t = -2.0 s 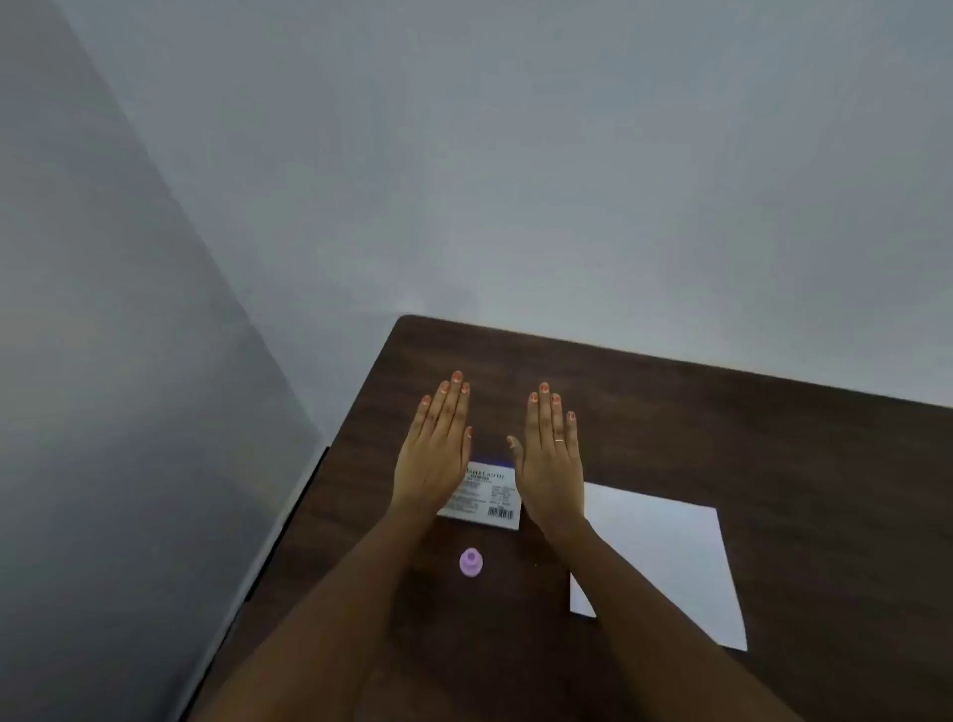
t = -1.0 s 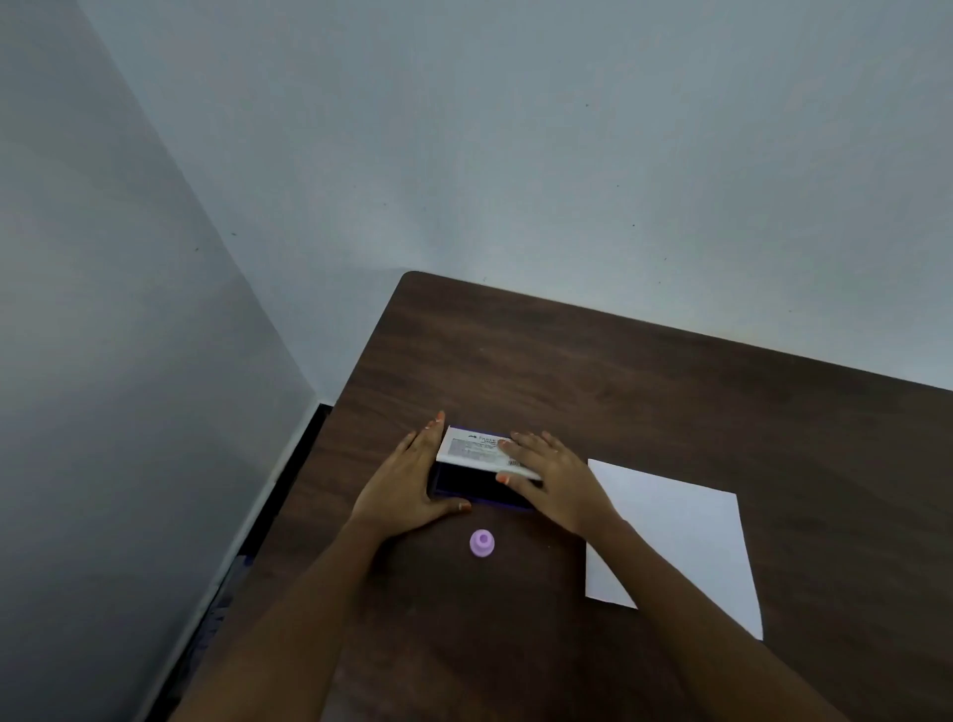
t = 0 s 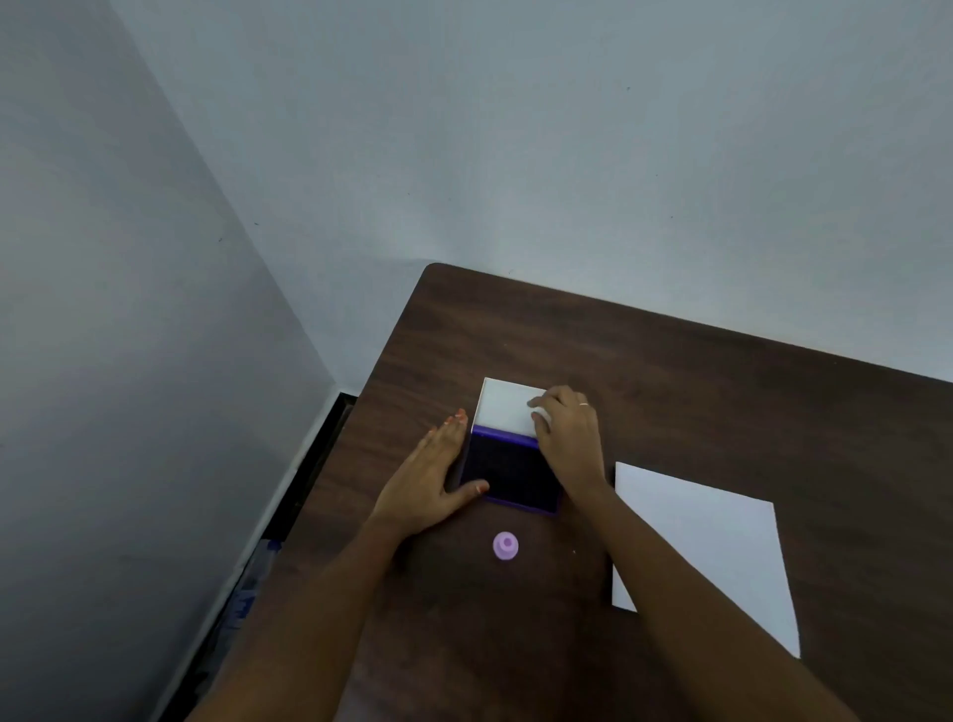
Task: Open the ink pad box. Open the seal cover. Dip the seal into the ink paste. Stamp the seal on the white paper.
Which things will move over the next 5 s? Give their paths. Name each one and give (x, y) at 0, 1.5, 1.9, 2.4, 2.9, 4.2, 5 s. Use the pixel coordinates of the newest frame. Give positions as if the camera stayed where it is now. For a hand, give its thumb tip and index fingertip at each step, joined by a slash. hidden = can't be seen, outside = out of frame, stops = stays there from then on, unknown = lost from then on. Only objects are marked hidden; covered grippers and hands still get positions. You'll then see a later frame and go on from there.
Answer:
small pink seal stamp: (505, 545) (555, 504) (570, 498) (524, 467) (493, 450) (595, 461) (820, 523)
round seal cover with yellow smiley: hidden (511, 489) (491, 538) stops
left hand: (486, 480)/(464, 409) (519, 505)/(512, 481) (495, 550)/(499, 519) (485, 505)/(459, 447) (489, 496)/(466, 431) (505, 474)/(502, 438) (780, 577)/(740, 488)
right hand: (540, 410)/(536, 402) (552, 512)/(548, 496) (572, 513)/(556, 480) (518, 464)/(525, 455) (489, 447)/(492, 436) (599, 457)/(590, 454) (828, 523)/(824, 518)

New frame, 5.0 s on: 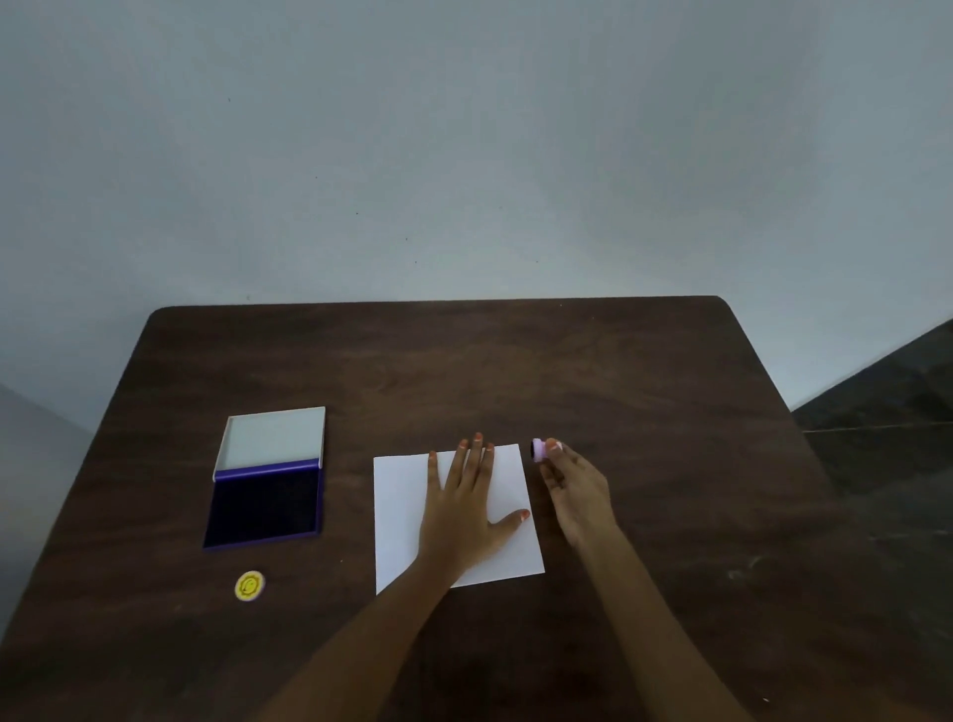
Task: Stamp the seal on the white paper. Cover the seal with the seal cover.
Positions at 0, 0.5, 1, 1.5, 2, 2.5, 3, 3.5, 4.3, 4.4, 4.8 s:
small pink seal stamp: (541, 450) (512, 449) (511, 455) (511, 456) (573, 436) (570, 438) (485, 443) (286, 549) (247, 558) (242, 562) (238, 562)
round seal cover with yellow smiley: (250, 585) (250, 585) (250, 585) (250, 585) (250, 585) (250, 585) (250, 585) (248, 586) (228, 575) stops
left hand: (526, 507)/(489, 440) (528, 509)/(492, 442) (527, 509)/(492, 447) (527, 509)/(493, 447) (526, 511)/(486, 441) (526, 511)/(486, 440) (371, 475)/(358, 443) (250, 601)/(235, 551) (212, 580)/(229, 567) (211, 577)/(225, 568) (217, 584)/(236, 559)
right hand: (545, 447)/(539, 445) (511, 444)/(512, 441) (507, 453)/(513, 446) (507, 453)/(513, 447) (577, 435)/(574, 436) (573, 435)/(570, 436) (491, 438)/(481, 435) (281, 550)/(291, 529) (252, 553)/(258, 535) (245, 555)/(257, 535) (224, 566)/(245, 537)

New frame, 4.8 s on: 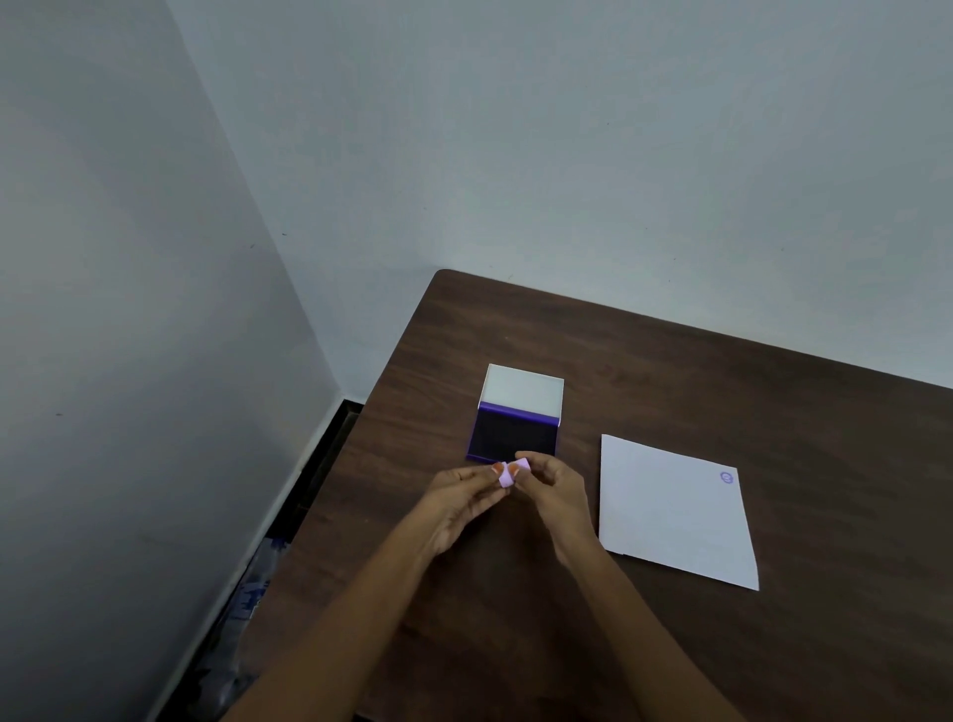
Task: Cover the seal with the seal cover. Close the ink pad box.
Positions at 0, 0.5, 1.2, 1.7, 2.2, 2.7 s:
purple ink pad box with white lid: (517, 415) (517, 415) (516, 418) (521, 419) (519, 425) (516, 439)
small pink seal stamp: (515, 470) (503, 492) (496, 501) stops
left hand: (513, 477)/(517, 467) (453, 454)/(465, 458) (474, 394)/(468, 378) (496, 375)/(488, 364) (491, 384)/(486, 376) (463, 457)/(473, 440)
right hand: (506, 469)/(516, 455) (496, 489)/(496, 482) (558, 402)/(568, 396) (553, 376)/(570, 372) (565, 405)/(568, 386) (543, 476)/(545, 454)

